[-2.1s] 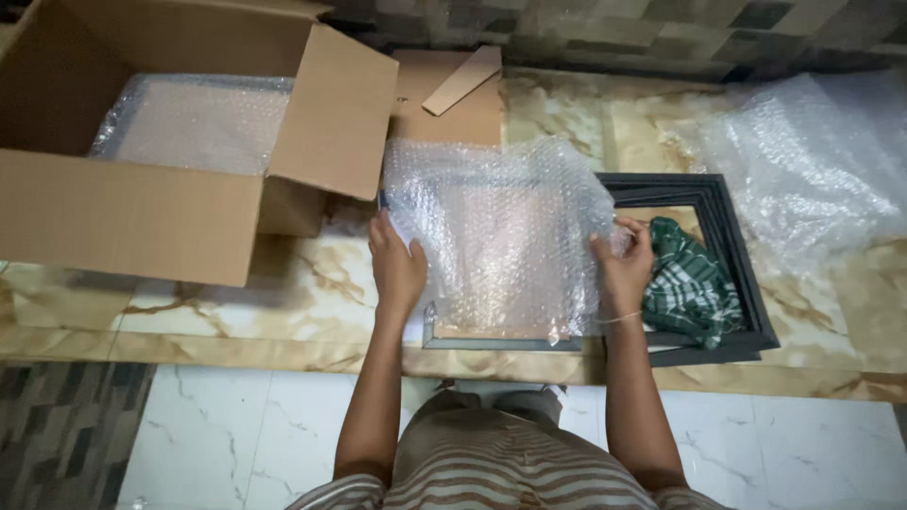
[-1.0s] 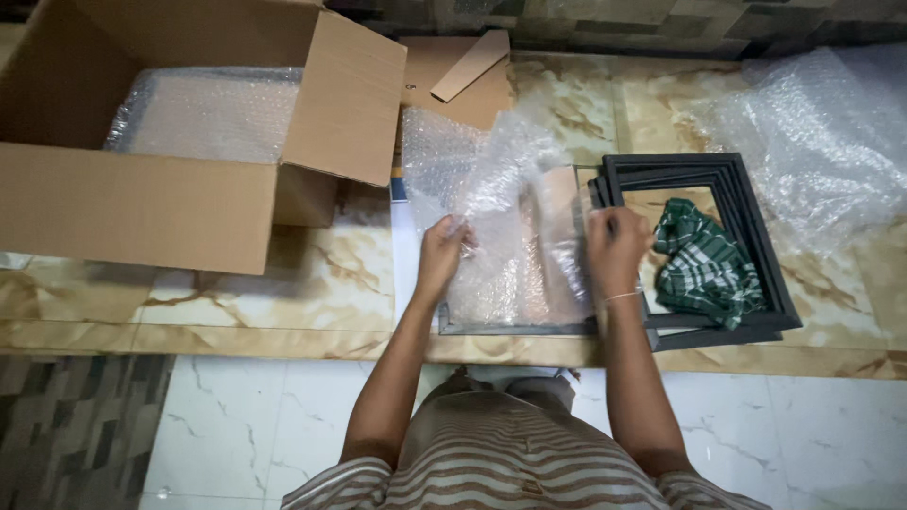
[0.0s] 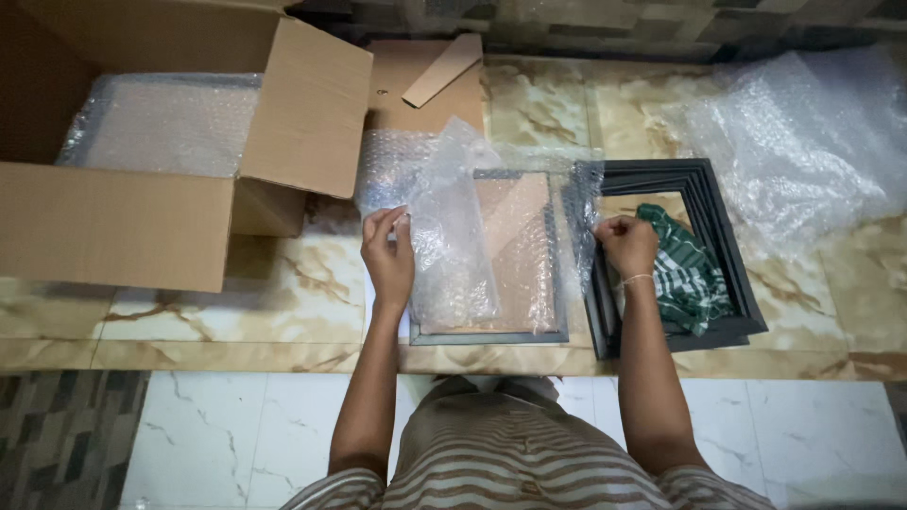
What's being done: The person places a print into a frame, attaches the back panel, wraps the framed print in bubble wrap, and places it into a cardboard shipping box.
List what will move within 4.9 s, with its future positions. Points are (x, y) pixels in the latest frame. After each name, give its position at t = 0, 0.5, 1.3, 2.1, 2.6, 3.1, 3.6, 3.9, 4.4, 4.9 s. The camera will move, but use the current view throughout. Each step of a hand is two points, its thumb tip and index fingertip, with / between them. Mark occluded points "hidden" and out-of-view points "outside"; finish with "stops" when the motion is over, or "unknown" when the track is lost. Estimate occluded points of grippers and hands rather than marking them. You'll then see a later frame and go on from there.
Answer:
clear bubble wrap sheet: (482, 227) (461, 223) (463, 218) (488, 134) (521, 220) (537, 201) (537, 153) (554, 156) (569, 163) (584, 223)
left hand: (406, 220)/(406, 210) (382, 140)/(381, 130) (404, 166)/(399, 156) (363, 111)/(414, 154) (453, 295)/(458, 240) (468, 265)/(491, 233) (398, 235)/(370, 182) (372, 220)/(373, 214) (470, 216)/(478, 216) (532, 282)/(535, 267)
right hand: (602, 229)/(603, 228) (669, 148)/(673, 152) (591, 194)/(596, 199) (675, 101)/(650, 140) (665, 198)/(655, 185) (642, 206)/(657, 166) (678, 223)/(745, 199) (693, 257)/(738, 232) (590, 216)/(635, 167) (660, 258)/(655, 236)

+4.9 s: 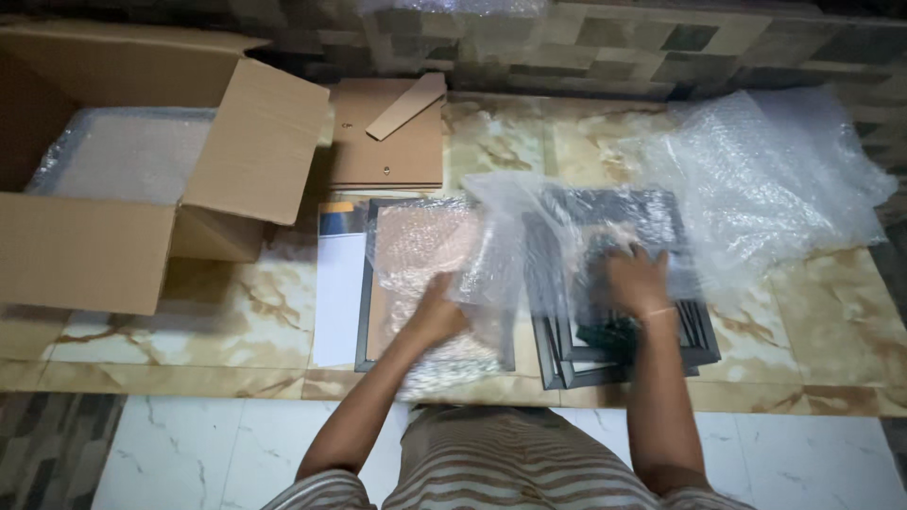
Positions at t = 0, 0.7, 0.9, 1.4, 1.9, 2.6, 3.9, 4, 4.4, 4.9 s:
clear bubble wrap sheet: (527, 255) (491, 282) (485, 282) (482, 278) (485, 279) (507, 279) (508, 242) (507, 242) (472, 257) (484, 258)
black picture frame with brown easel back: (437, 280) (437, 280) (437, 280) (437, 280) (437, 280) (437, 280) (442, 279) (441, 279) (400, 275) (376, 280)
left hand: (473, 312)/(478, 297) (346, 251)/(351, 239) (346, 261)/(345, 245) (349, 323)/(343, 310) (354, 315)/(361, 315) (364, 307)/(363, 287) (381, 299)/(374, 265) (376, 296)/(370, 266) (337, 293)/(333, 272) (306, 295)/(306, 277)
right hand: (603, 291)/(599, 269) (476, 285)/(488, 263) (388, 338)/(387, 287) (362, 363)/(361, 340) (356, 378)/(359, 333) (518, 361)/(513, 351) (491, 313)/(503, 290) (497, 313)/(508, 293) (408, 294)/(404, 278) (381, 249)/(386, 234)

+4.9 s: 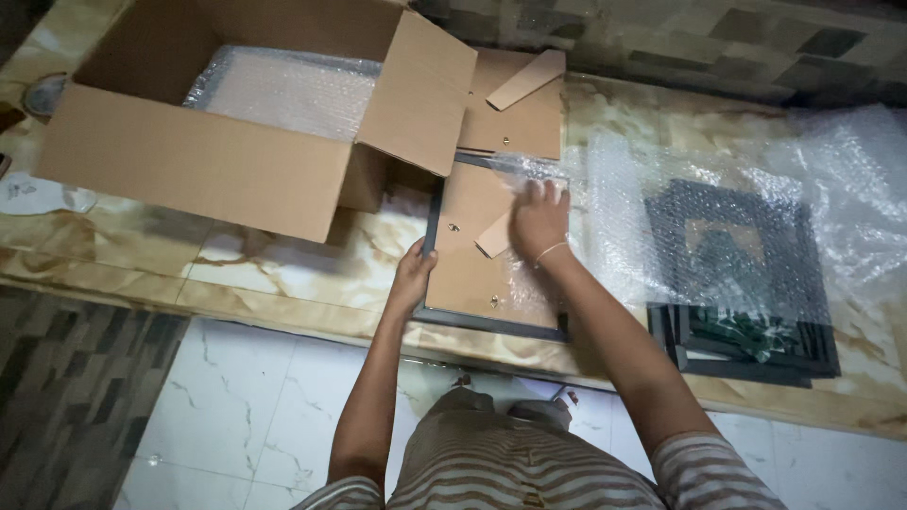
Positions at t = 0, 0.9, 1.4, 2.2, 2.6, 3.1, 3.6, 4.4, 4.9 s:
clear bubble wrap sheet: (645, 234) (758, 223) (758, 223) (758, 223) (758, 223) (758, 223) (579, 215) (551, 209) (552, 231)
black picture frame with brown easel back: (499, 246) (520, 204) (548, 190) (591, 179) (622, 228) (666, 245) (673, 234) (668, 247) (676, 223)
left hand: (434, 252)/(432, 235) (458, 206)/(449, 191) (468, 208)/(466, 191) (496, 197)/(493, 176) (524, 223)/(524, 210) (568, 224)/(574, 236) (535, 221)/(522, 219) (569, 240)/(572, 226) (569, 250)/(544, 230)
right hand: (516, 216)/(519, 202) (586, 181)/(591, 192) (649, 147)/(599, 162) (680, 161)/(670, 149) (712, 226)/(697, 227) (746, 248)/(729, 258) (759, 227)/(741, 235) (755, 232)/(736, 235) (776, 216)/(751, 224)

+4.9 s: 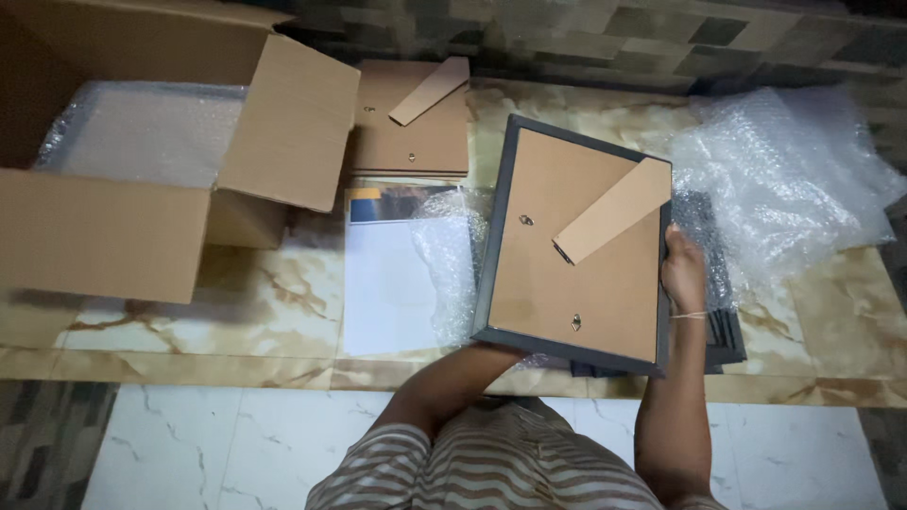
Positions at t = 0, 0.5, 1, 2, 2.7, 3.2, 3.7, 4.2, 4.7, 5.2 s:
clear bubble wrap sheet: (461, 262) (457, 280) (589, 257) (562, 243) (561, 241) (559, 238) (558, 246) (531, 249) stops
black picture frame with brown easel back: (578, 244) (552, 244) (521, 258) (484, 247) (485, 251) (486, 252) (483, 257) (443, 262) stops
left hand: (477, 282)/(455, 260) (464, 300)/(409, 282) (392, 265)/(388, 267) (550, 248)/(542, 240) (407, 234)/(403, 234) (435, 249)/(419, 236) (431, 255)/(415, 242) (401, 261)/(378, 249) (400, 257)/(366, 239) (525, 303)/(524, 276)
right hand: (675, 225)/(655, 234) (637, 206)/(622, 214) (599, 217)/(587, 228) (567, 224)/(554, 237) (566, 227)/(558, 226) (570, 221)/(558, 222) (547, 233)/(551, 240) (508, 237)/(506, 239) (512, 237)/(515, 233) (516, 239)/(519, 236)

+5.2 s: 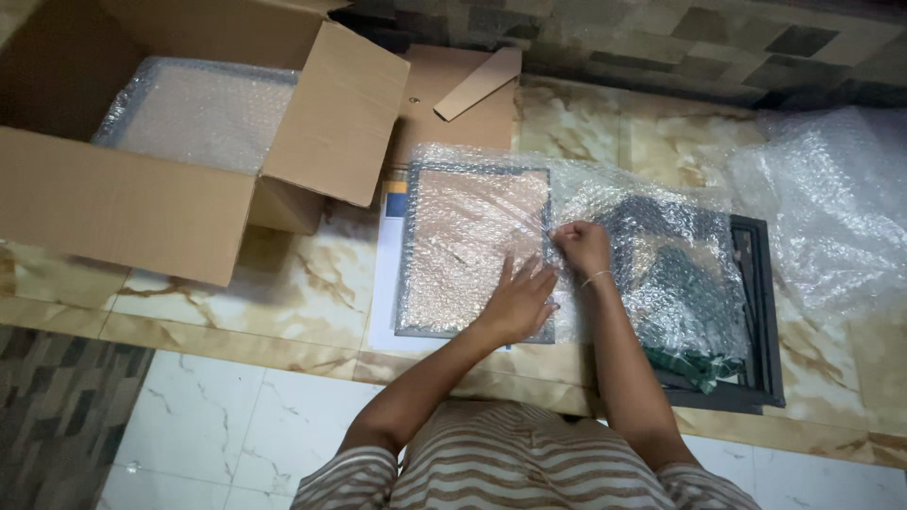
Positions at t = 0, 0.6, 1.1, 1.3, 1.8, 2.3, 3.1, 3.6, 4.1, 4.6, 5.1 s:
clear bubble wrap sheet: (567, 252) (575, 240) (570, 241) (576, 240) (586, 247) (556, 232) (442, 231) (464, 235) stops
left hand: (555, 304)/(557, 276) (564, 287)/(564, 276) (574, 274)/(571, 267) (578, 274)/(574, 264) (581, 273)/(577, 268) (560, 266)/(552, 270) (426, 146)/(454, 155) (446, 190)/(429, 186) (392, 203)/(390, 215) (380, 214)/(384, 229) (381, 214)/(382, 229)
right hand: (551, 237)/(555, 234) (690, 236)/(711, 228) (743, 216)/(742, 218) (730, 210)/(731, 206) (733, 216)/(734, 217) (678, 167)/(685, 130) (443, 182)/(466, 114) (509, 190)/(526, 167) (552, 214)/(570, 201) (545, 215)/(553, 222) (529, 214)/(541, 232)

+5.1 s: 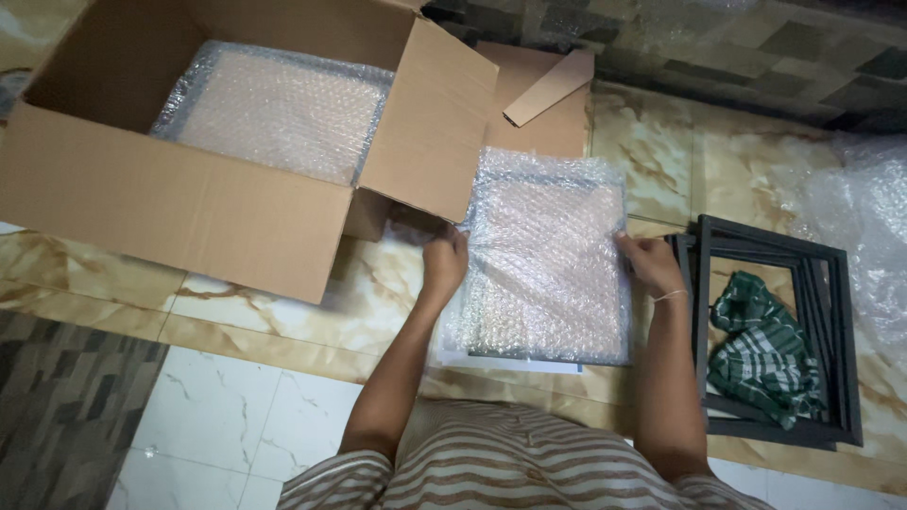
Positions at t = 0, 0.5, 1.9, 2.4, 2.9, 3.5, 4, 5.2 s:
clear bubble wrap sheet: (543, 258) (544, 258) (584, 255) (596, 256) (590, 264) (590, 279) (591, 283) outside
black picture frame with brown easel back: (547, 266) (547, 269) (584, 266) (595, 267) (587, 273) (586, 290) (589, 297) (254, 17)
left hand: (463, 230)/(461, 244) (459, 234)/(456, 243) (503, 224)/(509, 234) (525, 224)/(528, 229) (521, 246)/(518, 243) (519, 249)/(513, 240) (511, 260)/(502, 248) outside
right hand: (616, 237)/(621, 255) (623, 234)/(621, 242) (675, 247)/(662, 253) (689, 245)/(677, 256) (681, 250)/(667, 261) (688, 269)/(673, 274) (694, 286)/(687, 291) outside

